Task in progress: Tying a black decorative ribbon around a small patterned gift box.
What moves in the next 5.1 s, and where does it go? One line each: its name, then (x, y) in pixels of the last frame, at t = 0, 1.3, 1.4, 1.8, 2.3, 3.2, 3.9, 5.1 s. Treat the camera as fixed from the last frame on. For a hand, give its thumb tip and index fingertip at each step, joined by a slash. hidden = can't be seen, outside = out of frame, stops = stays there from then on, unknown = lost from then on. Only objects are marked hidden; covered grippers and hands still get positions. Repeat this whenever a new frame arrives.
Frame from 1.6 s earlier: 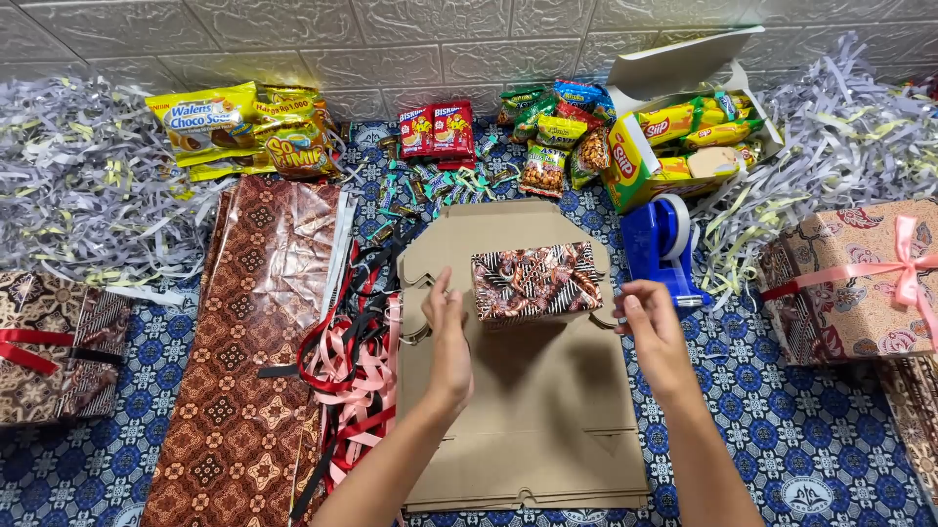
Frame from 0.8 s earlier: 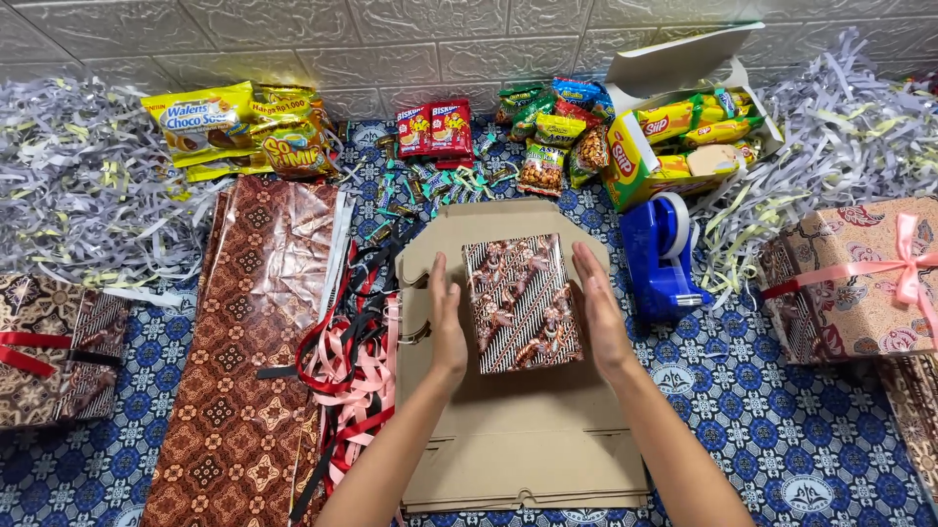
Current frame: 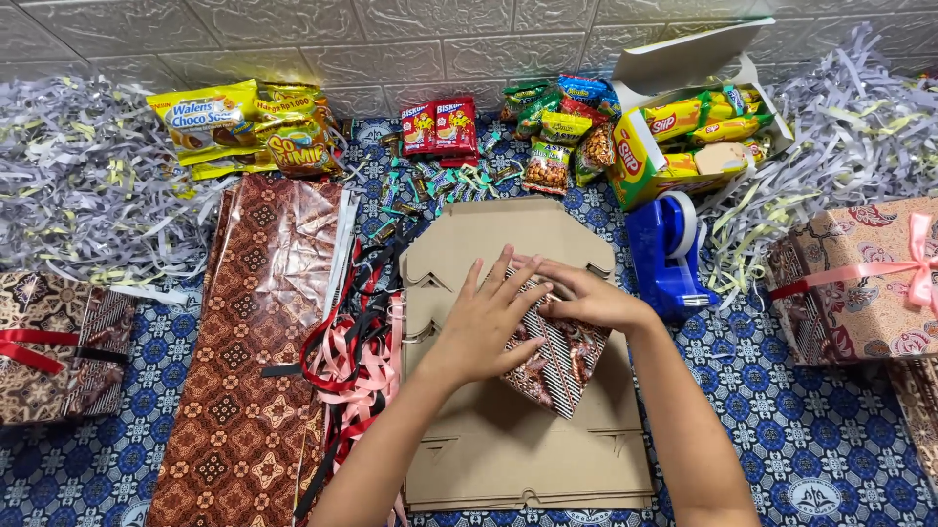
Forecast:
small brown, black and white patterned gift box: (551, 343) (529, 308) (526, 305) stops
black satin ribbon: (352, 329) (352, 329) (352, 329) (352, 329) (352, 329) (359, 272) (363, 296) (492, 349)
left hand: (544, 344)/(548, 286) (473, 284)/(461, 249) (476, 279)/(460, 243) (456, 283)/(446, 244) (457, 289)/(467, 267) (361, 280)/(365, 283) (371, 291)/(364, 283) (490, 356)/(488, 343)
right hand: (534, 311)/(516, 268) (577, 277)/(566, 237) (571, 281)/(568, 237) (588, 278)/(586, 233) (589, 280)/(570, 273) (584, 278)/(575, 273) (581, 280)/(575, 273) (509, 360)/(516, 340)

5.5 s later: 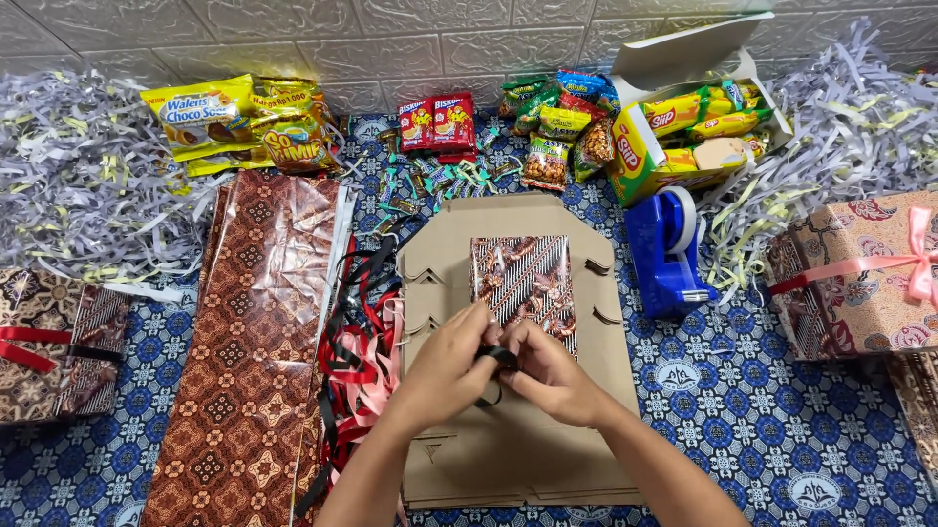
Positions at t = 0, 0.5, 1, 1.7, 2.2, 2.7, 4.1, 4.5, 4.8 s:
small brown, black and white patterned gift box: (523, 296) (523, 296) (523, 296) (523, 296) (523, 296) (523, 296) (534, 295) (601, 237) (564, 272)
black satin ribbon: (498, 357) (542, 349) (556, 321) (536, 344) (551, 310) (528, 296) (532, 311) (541, 350) (473, 313)
left hand: (486, 354)/(480, 346) (411, 318)/(379, 316) (391, 294)/(395, 268) (492, 344)/(507, 333) (432, 317)/(439, 321) (366, 302)/(375, 306) (466, 305)/(449, 319) (459, 315)/(446, 327) (461, 311)/(452, 325)
right hand: (506, 372)/(516, 360) (558, 361)/(566, 373) (551, 340)/(558, 328) (527, 347)/(524, 339) (581, 309)/(565, 298) (658, 299)/(647, 289) (575, 273)/(575, 267) (653, 246)/(669, 232) (624, 260)/(630, 245)

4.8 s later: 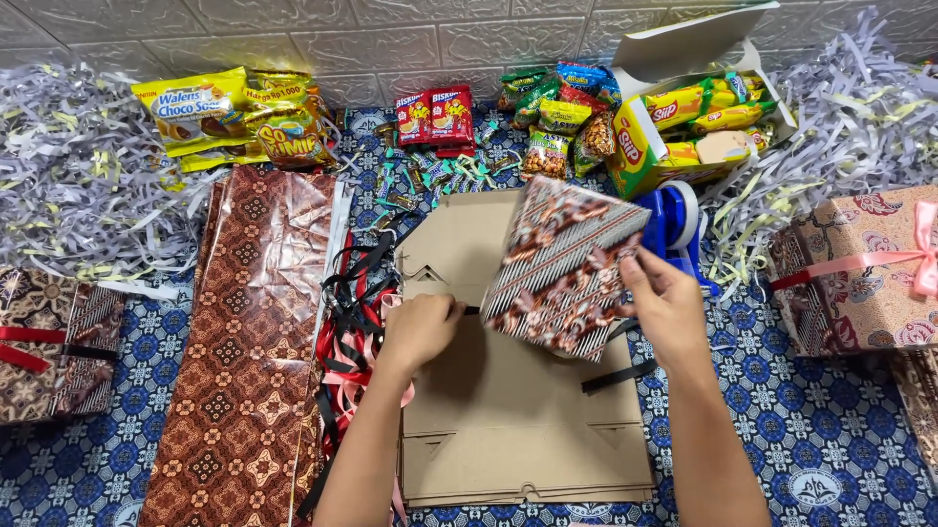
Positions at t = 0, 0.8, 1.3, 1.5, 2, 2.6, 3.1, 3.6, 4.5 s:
small brown, black and white patterned gift box: (564, 269) (510, 300) (510, 300) (510, 293) (522, 285) (517, 282) (525, 283) (503, 277) (503, 282)
black satin ribbon: (472, 310) (575, 353) (588, 380) (595, 380) (462, 308) (587, 275) (591, 274) (574, 265) (567, 277)
left hand: (460, 308)/(451, 323) (445, 315)/(446, 323) (442, 314)/(445, 317) (440, 314)/(443, 316) (443, 299)/(430, 306) (453, 311)/(446, 307) (444, 278)/(442, 286) (433, 277)/(424, 284) (382, 267)/(386, 259)
right hand: (626, 257)/(632, 241) (575, 359)/(577, 339) (585, 344)/(573, 332) (594, 322)/(577, 312) (600, 273)/(596, 294) (644, 261)/(632, 269) (618, 267)/(615, 259) (624, 250)/(630, 256) (619, 271)/(641, 227)

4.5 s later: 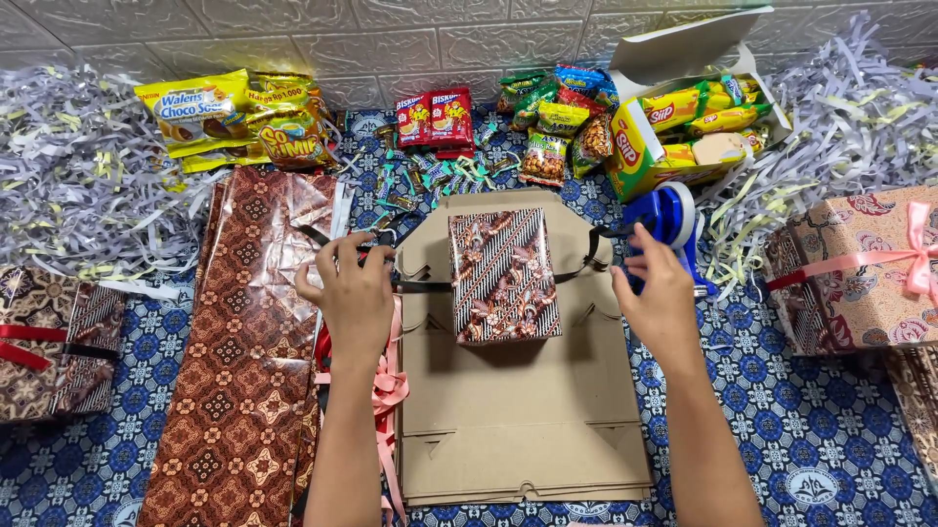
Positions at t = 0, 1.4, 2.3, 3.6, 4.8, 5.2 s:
black satin ribbon: (566, 275) (567, 267) (567, 265) (528, 222) (521, 210) (551, 216)
left hand: (383, 266)/(386, 258) (408, 277)/(399, 285) (378, 249)/(343, 254) (530, 252)/(514, 228) (524, 214)/(524, 185) (548, 227)/(575, 192)
right hand: (618, 270)/(639, 226) (602, 254)/(595, 251) (640, 243)/(638, 232) (521, 227)/(537, 216) (517, 242)/(521, 242) (521, 247)/(519, 244)

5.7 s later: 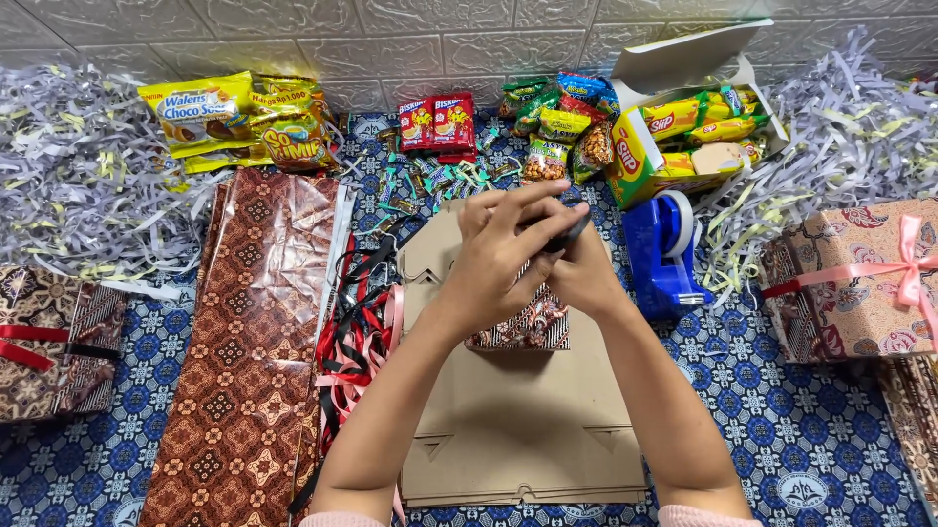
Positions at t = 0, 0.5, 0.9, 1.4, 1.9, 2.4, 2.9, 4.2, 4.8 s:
black satin ribbon: (566, 234) (544, 193) (461, 213) (478, 242) (530, 210) (591, 150) (507, 195) (505, 219) (494, 223)
left hand: (559, 244)/(580, 211) (524, 237)/(529, 246) (481, 231)/(491, 215) (494, 234)/(493, 211) (536, 232)/(524, 236) (493, 185)/(508, 190) (556, 238)/(573, 223) (520, 185)/(535, 210) (468, 195)/(476, 195)
right hand: (519, 245)/(511, 222) (556, 201)/(558, 201) (545, 231)/(553, 233) (495, 247)/(495, 207) (513, 204)/(503, 202) (550, 160)/(578, 179) (452, 278)/(481, 235) (519, 261)/(545, 169) (531, 215)/(545, 213)

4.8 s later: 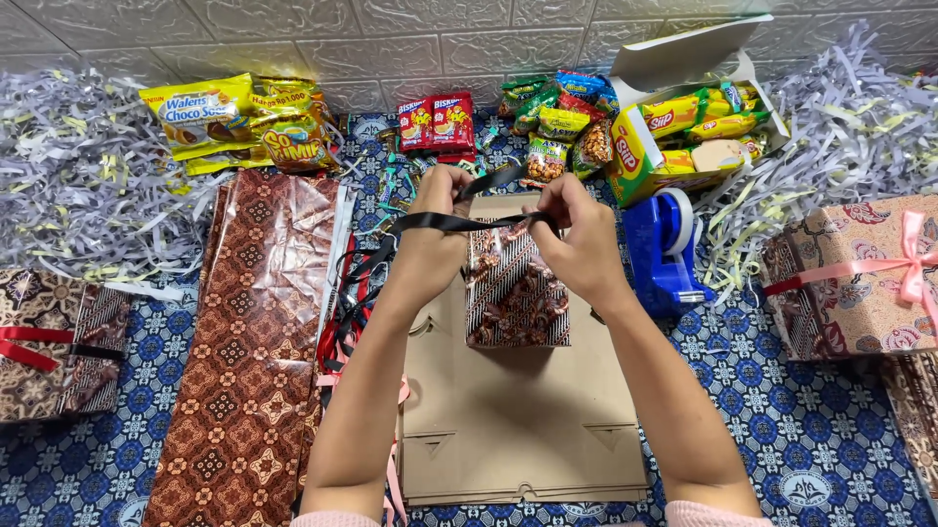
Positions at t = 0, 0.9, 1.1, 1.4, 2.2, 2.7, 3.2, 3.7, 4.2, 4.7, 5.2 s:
black satin ribbon: (491, 222) (531, 196) (526, 211) (534, 193) (525, 204) (560, 223) (515, 240) (530, 298) (492, 271) (529, 257) (514, 248)
left hand: (464, 195)/(472, 194) (487, 203)/(506, 193) (487, 215)/(507, 200) (507, 191)/(525, 186) (563, 191)/(562, 209) (559, 205)/(553, 253) (513, 166)/(538, 182) (578, 261)/(569, 236) (527, 255)/(541, 261) (494, 259)/(516, 268) (412, 216)/(436, 241)
right hand: (528, 214)/(542, 212) (558, 207)/(568, 199) (533, 204)/(545, 195) (544, 194)/(559, 188) (524, 199)/(537, 190) (547, 237)/(527, 198) (550, 270)/(550, 263) (543, 255)/(564, 230) (532, 231)/(529, 228) (538, 226)/(584, 242) (590, 223)/(619, 248)

